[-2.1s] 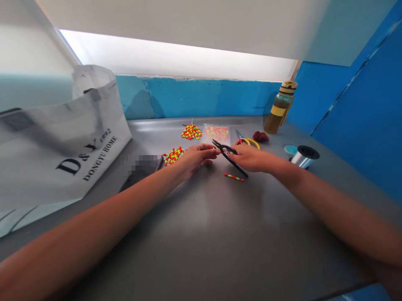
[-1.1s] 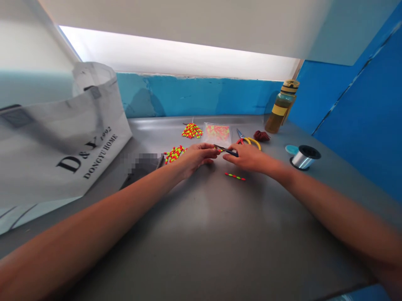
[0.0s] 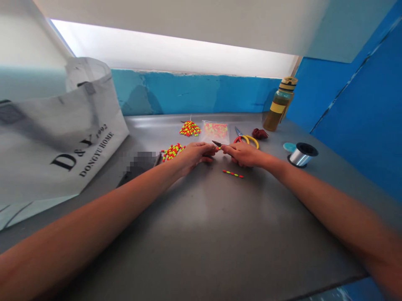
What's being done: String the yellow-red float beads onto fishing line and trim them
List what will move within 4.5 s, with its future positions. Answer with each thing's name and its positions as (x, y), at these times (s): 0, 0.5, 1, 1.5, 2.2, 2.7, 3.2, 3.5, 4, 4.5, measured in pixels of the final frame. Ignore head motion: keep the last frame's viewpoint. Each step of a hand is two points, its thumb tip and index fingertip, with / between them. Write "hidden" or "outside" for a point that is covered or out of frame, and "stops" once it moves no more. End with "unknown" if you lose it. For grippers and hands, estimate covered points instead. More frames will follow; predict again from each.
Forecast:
blue-handled pliers: (224, 148) (226, 146) (230, 151) stops
left hand: (216, 148)/(217, 150) (219, 151)/(218, 154) (221, 156)/(220, 153) (223, 161)/(224, 154) (224, 166)/(223, 161) (211, 157)/(221, 149) (209, 158)/(217, 150) (217, 158)/(218, 149) (220, 159)/(219, 152) (219, 161)/(219, 161)

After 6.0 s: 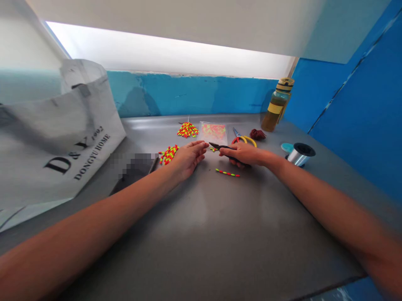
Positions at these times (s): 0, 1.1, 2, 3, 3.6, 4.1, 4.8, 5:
right hand: (218, 152)/(220, 159) (217, 154)/(230, 164) stops

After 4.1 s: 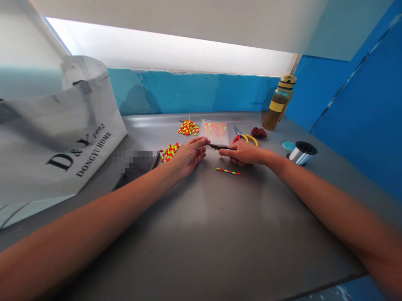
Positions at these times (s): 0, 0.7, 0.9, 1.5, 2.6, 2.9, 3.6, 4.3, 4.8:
blue-handled pliers: (224, 148) (224, 148) (224, 148) (224, 149) (210, 181) (208, 182) (212, 182) (210, 181) (217, 169)
fishing line strung with yellow-red beads: (229, 171) (229, 171) (228, 171) (228, 171) (216, 148) stops
right hand: (217, 154)/(231, 163) (218, 154)/(231, 164) (217, 155)/(232, 164) (217, 155)/(231, 165) (225, 171)/(219, 168) (218, 178)/(223, 185) (222, 163)/(217, 160) (214, 180)/(211, 170) (219, 161)/(223, 159)

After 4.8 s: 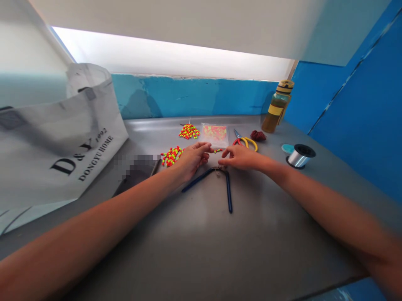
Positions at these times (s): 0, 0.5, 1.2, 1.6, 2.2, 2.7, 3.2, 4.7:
fishing line strung with yellow-red beads: (217, 151) (223, 150) (224, 157) (221, 154) (220, 155) (222, 157) (221, 158) (220, 164)
left hand: (212, 147)/(210, 147) (224, 157)/(222, 153) (226, 161)/(224, 160) (226, 162)/(224, 161) (227, 163)/(223, 154) (227, 166)/(225, 159) (226, 168)/(228, 159) (228, 172)/(227, 167)
right hand: (220, 164)/(223, 162) (224, 144)/(233, 151) (226, 161)/(226, 163) (224, 161)/(222, 158) (223, 164)/(222, 159) (222, 165)/(224, 164) (224, 166)/(224, 165) (224, 171)/(224, 171)

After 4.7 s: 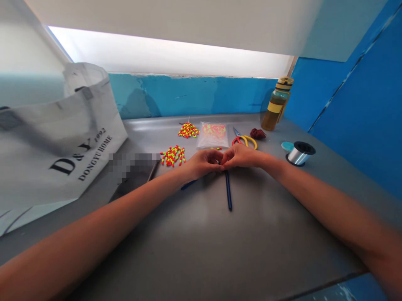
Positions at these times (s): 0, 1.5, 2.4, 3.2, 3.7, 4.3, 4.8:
blue-handled pliers: (226, 179) (226, 179) (219, 171) (236, 144) (233, 146) (232, 144) (228, 149)
fishing line strung with yellow-red beads: (219, 162) (217, 148) (219, 148) (237, 175) stops
left hand: (227, 170)/(226, 165) (216, 152)/(215, 147) (219, 151)/(215, 150) (220, 154)/(216, 151) (221, 155)/(219, 151) (220, 153)/(218, 147) (218, 148)/(216, 148)
right hand: (224, 170)/(224, 170) (218, 151)/(217, 150) (223, 181)/(229, 182) (233, 148)/(248, 150) (230, 151)/(239, 156) (231, 153)/(236, 154) (219, 156)/(232, 158)

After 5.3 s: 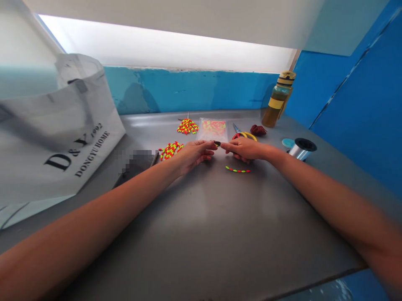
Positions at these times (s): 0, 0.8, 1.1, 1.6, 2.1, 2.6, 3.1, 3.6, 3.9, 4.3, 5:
blue-handled pliers: (225, 146) (228, 149) (232, 147) (234, 145) (238, 135) (217, 173) (206, 175) stops
fishing line strung with yellow-red beads: (237, 171) (236, 170) (232, 167) (225, 168) (222, 162) (221, 153) (219, 154) (214, 151) stops
left hand: (215, 144)/(216, 146) (217, 146)/(216, 149) (222, 151)/(219, 156) (224, 154)/(222, 157) (220, 150)/(218, 150) (220, 149)/(218, 149) (215, 141)/(213, 144) (218, 143)/(215, 139) (219, 144)/(219, 148) stops
right hand: (219, 146)/(228, 157) (220, 144)/(232, 158) (223, 137)/(231, 152) (227, 133)/(230, 149) (231, 144)/(242, 146) (222, 177)/(227, 175) (218, 144)/(229, 155) (218, 159)/(223, 162) (218, 155)/(219, 160) (217, 155)/(223, 161) (218, 153)/(224, 158)

